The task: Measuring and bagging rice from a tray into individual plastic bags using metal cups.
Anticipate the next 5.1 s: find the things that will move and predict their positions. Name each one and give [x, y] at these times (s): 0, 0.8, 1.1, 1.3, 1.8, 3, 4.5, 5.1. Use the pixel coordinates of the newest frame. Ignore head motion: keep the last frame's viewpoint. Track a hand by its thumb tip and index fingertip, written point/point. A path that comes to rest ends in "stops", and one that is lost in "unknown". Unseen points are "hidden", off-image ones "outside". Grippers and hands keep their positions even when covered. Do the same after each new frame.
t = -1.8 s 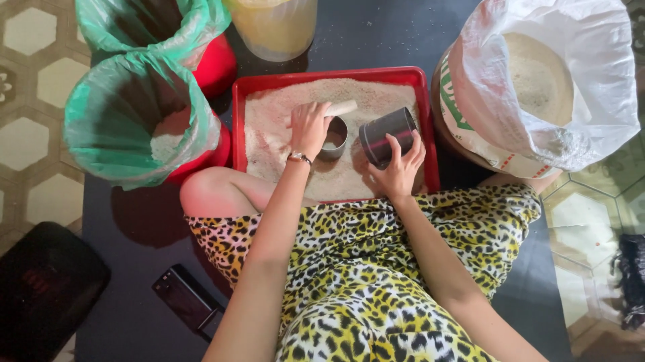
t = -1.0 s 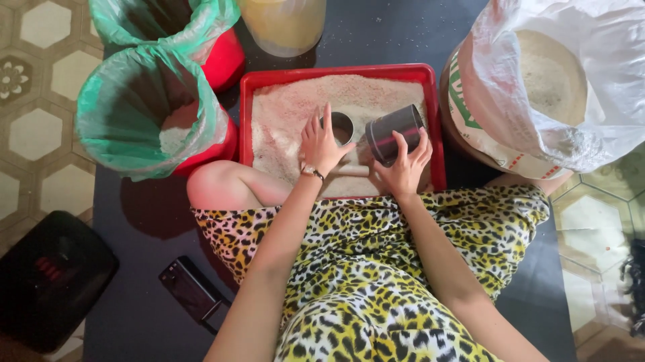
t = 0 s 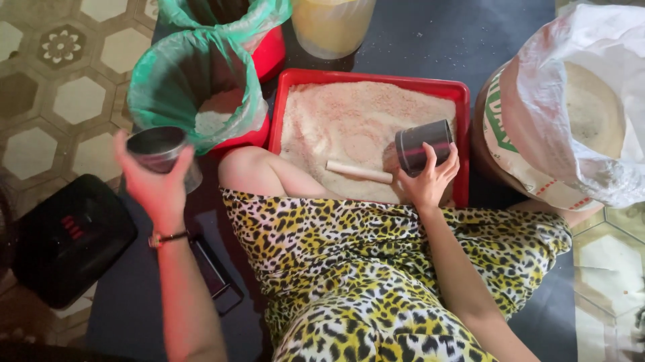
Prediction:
small shiny metal cup: [163, 157] [140, 104] [117, 83] [148, 86] [334, 90] [354, 119] [367, 132] [367, 132]
large dark metal cup: [424, 147] [424, 146] [424, 146] [424, 146] [424, 141] [417, 142] [406, 95] [426, 141]
pale leveling stick: [360, 172] [360, 172] [360, 172] [360, 172] [360, 172] [360, 172] [360, 171] [357, 130]
left hand: [184, 154]/[114, 137] [162, 121]/[163, 77] [148, 91]/[150, 51] [165, 98]/[183, 49] [343, 113]/[335, 66] [373, 129]/[367, 125] [352, 170]/[354, 163] [352, 141]/[352, 125]
right hand: [401, 168]/[423, 145] [403, 169]/[424, 145] [402, 168]/[424, 144] [403, 169]/[423, 144] [401, 162]/[425, 136] [409, 147]/[444, 138] [392, 130]/[402, 96] [400, 164]/[427, 135]

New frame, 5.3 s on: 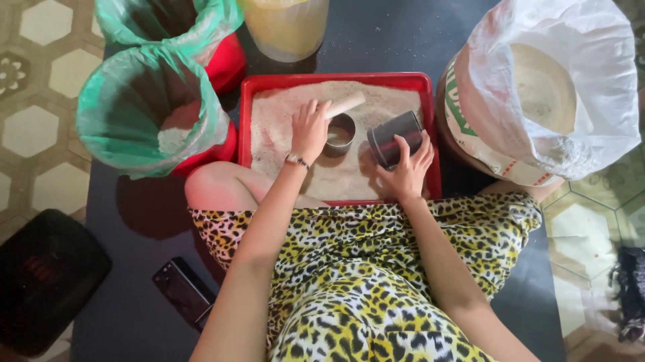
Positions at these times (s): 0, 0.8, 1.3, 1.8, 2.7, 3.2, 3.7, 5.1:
small shiny metal cup: [338, 135] [337, 135] [270, 144] [93, 192] [84, 133] [29, 97] [159, 87] [314, 128]
large dark metal cup: [395, 139] [398, 141] [397, 142] [395, 142] [397, 142] [396, 142] [396, 143] [396, 126]
pale leveling stick: [336, 109] [335, 169] stops
left hand: [328, 120]/[330, 103] [339, 154]/[336, 140] [297, 160]/[263, 159] [116, 183]/[44, 193] [115, 167]/[91, 102] [62, 101]/[56, 67] [185, 89]/[201, 52] [318, 130]/[305, 129]
right hand: [373, 163]/[395, 134] [375, 164]/[398, 137] [374, 166]/[398, 139] [377, 169]/[396, 140] [378, 167]/[397, 140] [377, 168]/[396, 140] [376, 169]/[396, 141] [375, 152]/[397, 121]

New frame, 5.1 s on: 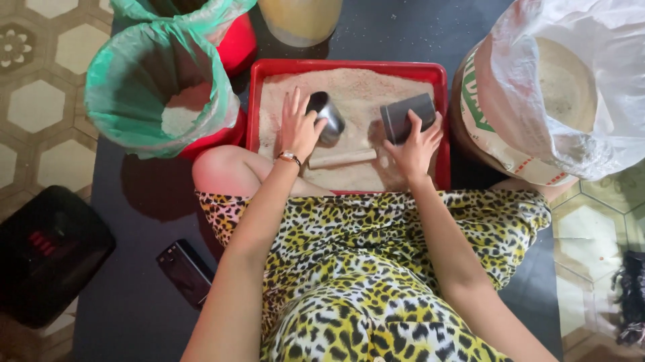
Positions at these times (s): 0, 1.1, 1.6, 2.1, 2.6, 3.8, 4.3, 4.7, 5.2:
small shiny metal cup: [324, 118] [338, 114] [351, 121] [348, 125] [348, 125] [348, 125] [346, 127] [336, 124] [232, 150]
large dark metal cup: [408, 118] [397, 125] [402, 124] [391, 99] [392, 92] [396, 129] [397, 129] stops
pale leveling stick: [343, 159] [343, 159] [343, 159] [345, 163] [346, 162] [347, 118] [341, 169] stops
left hand: [327, 120]/[315, 118] [354, 125]/[351, 118] [363, 134]/[360, 134] [351, 169]/[349, 159] [344, 165]/[347, 159] [346, 124]/[348, 113] [350, 146]/[343, 134] [346, 141]/[332, 135] [247, 163]/[216, 172]
right hand: [385, 144]/[410, 113] [388, 134]/[424, 122] [393, 132]/[431, 119] [370, 138]/[399, 96] [374, 130]/[396, 90] [373, 160]/[375, 140] [377, 162]/[375, 142] stops

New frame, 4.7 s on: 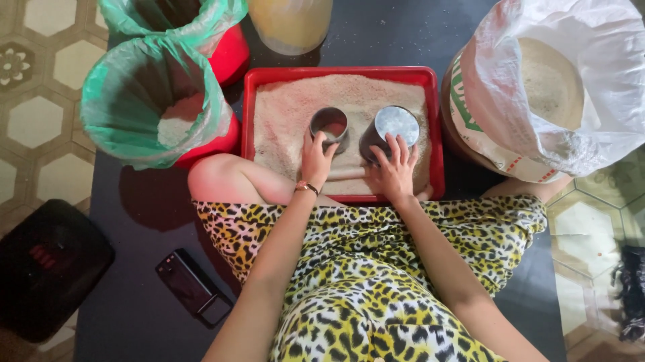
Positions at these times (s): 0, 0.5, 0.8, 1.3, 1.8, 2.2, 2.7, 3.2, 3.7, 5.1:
small shiny metal cup: [329, 130] [225, 158] [106, 186] [119, 149] [141, 128] [101, 88] [223, 79] [302, 129] [321, 133] [334, 129]
large dark metal cup: [391, 134] [390, 137] [390, 137] [389, 136] [388, 138] [389, 136] [392, 132] [393, 104] [379, 120] [364, 85]
left hand: [340, 146]/[326, 141] [242, 171]/[211, 180] [137, 180]/[74, 190] [156, 165]/[97, 118] [167, 148]/[160, 104] [130, 110]/[118, 58] [249, 97]/[223, 48] [301, 115]/[289, 122] [336, 139]/[320, 127] [339, 152]/[337, 147]
right hand: [374, 167]/[370, 146] [373, 169]/[371, 150] [374, 170]/[374, 151] [373, 169]/[373, 150] [372, 169]/[371, 152] [375, 167]/[374, 151] [377, 159]/[378, 142] [376, 135]/[395, 87] [357, 136]/[390, 99] [354, 121]/[367, 77]

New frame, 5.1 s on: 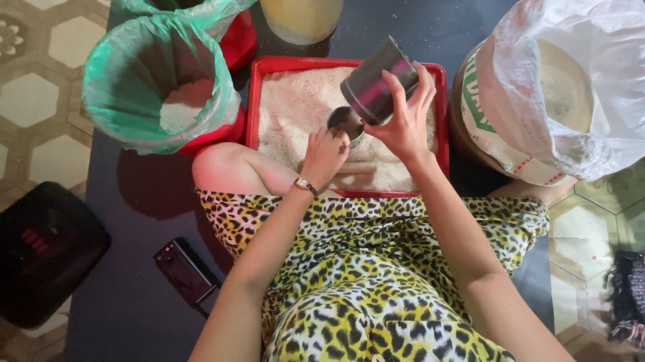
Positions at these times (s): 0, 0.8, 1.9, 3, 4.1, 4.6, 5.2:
small shiny metal cup: [345, 126] [347, 125] [347, 125] [346, 128] [134, 157] [120, 126] [283, 93]
large dark metal cup: [379, 81] [406, 112] [409, 123] stops
pale leveling stick: [345, 168] [356, 132] [364, 148] [360, 163] stops
left hand: [347, 148]/[345, 143] [354, 141]/[350, 124] [367, 149]/[360, 142] [360, 146]/[341, 142] [168, 158]/[94, 125] [154, 135]/[130, 83] [299, 123]/[289, 51]
right hand: [365, 118]/[383, 74] [383, 138]/[416, 100] [397, 179]/[400, 177] [442, 205]/[441, 201] [434, 198]/[439, 197] stops

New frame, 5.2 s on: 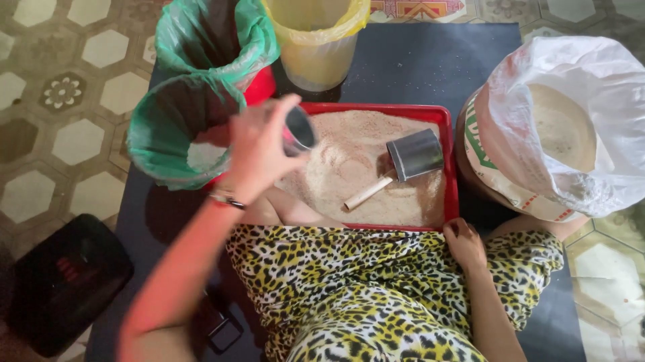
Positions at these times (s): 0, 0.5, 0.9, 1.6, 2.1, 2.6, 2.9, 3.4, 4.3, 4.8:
small shiny metal cup: [291, 131] [347, 164] [347, 164] [350, 165] [347, 166] [346, 162] [339, 158] [317, 157] [346, 162] [347, 157]
large dark metal cup: [415, 155] [415, 155] [415, 155] [415, 155] [415, 155] [415, 155] [411, 153] [395, 123] [396, 162] [397, 129]
left hand: [306, 157]/[297, 95] [325, 143]/[315, 115] [245, 125]/[239, 122] [358, 178]/[359, 158] [368, 190]/[369, 166] [358, 179]/[358, 166] [344, 164]/[337, 163] [318, 156]/[311, 156] [362, 175]/[360, 166] [363, 175]/[361, 163]
right hand: [444, 227]/[448, 228] [444, 227]/[447, 225] [442, 225]/[447, 225] [443, 228]/[447, 227] [443, 227]/[446, 228] [440, 221]/[455, 208] [394, 184]/[427, 146] [377, 150]/[397, 109] [384, 171]/[418, 153] [374, 154]/[403, 118]

